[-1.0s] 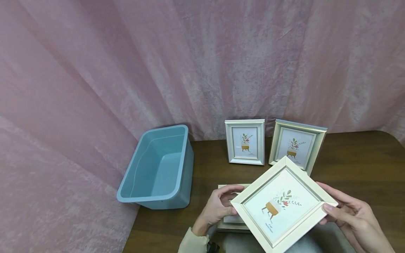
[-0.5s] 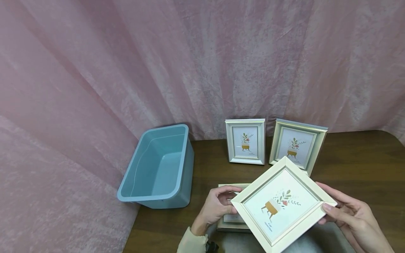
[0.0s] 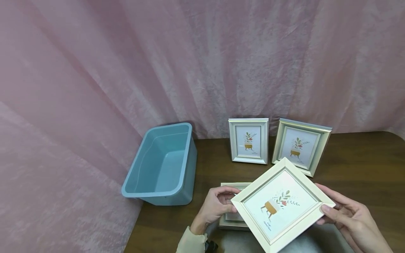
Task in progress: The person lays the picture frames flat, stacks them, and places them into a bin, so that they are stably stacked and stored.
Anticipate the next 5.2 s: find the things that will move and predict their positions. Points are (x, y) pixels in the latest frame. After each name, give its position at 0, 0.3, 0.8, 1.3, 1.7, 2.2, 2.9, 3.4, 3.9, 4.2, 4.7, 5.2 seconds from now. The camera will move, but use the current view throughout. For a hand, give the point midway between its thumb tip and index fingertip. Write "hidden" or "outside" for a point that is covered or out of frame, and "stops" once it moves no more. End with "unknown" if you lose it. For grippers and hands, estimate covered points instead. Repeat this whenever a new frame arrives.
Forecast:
cream picture frame: (282, 205) (277, 205) (269, 204) (263, 201) (259, 200) (256, 201) (251, 202) stops
left hand: (237, 199) (234, 199) (226, 198) (224, 194) (222, 189) (220, 186) (219, 182) stops
right hand: (316, 197) (310, 197) (300, 202) (289, 202) (284, 207) (279, 213) (273, 217) (273, 218) (273, 218) (273, 218) (274, 218) (296, 189)

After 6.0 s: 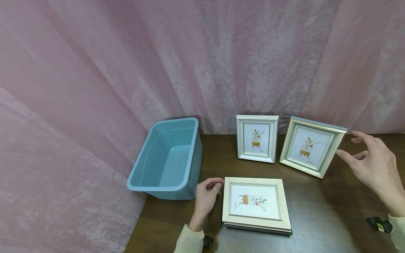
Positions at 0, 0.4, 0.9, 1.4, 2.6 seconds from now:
right hand: (342, 141) (334, 134) (330, 133) (333, 138) unknown

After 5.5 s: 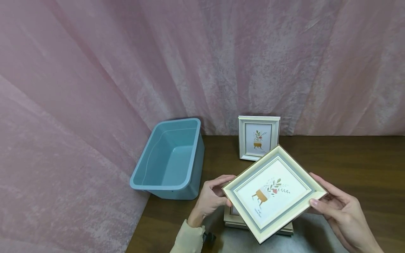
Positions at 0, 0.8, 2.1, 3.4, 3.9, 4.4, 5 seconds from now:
gold-edged picture frame: (272, 193) (262, 194) (257, 200) stops
left hand: (231, 188) (223, 185) stops
right hand: (308, 187) (296, 196) (281, 217) (281, 219) (284, 213) (287, 186) unknown

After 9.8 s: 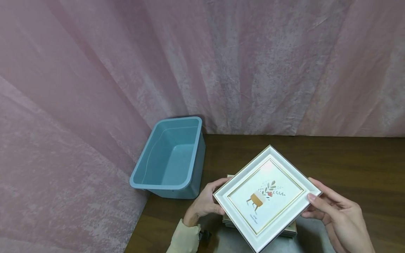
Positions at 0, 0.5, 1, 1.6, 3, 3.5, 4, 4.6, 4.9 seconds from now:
white picture frame: (266, 196) (266, 196) (267, 194) (266, 196) (259, 198) stops
left hand: (229, 192) (228, 193) (228, 192) (226, 192) (220, 182) (223, 181) (225, 177) (223, 178) (217, 183)
right hand: (305, 187) (305, 186) (305, 186) (302, 189) (289, 210) (286, 216) (287, 221) stops

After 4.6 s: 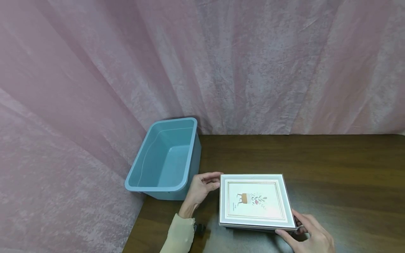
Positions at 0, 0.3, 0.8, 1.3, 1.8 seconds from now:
left hand: (219, 178) (214, 184) (151, 191) (141, 183) unknown

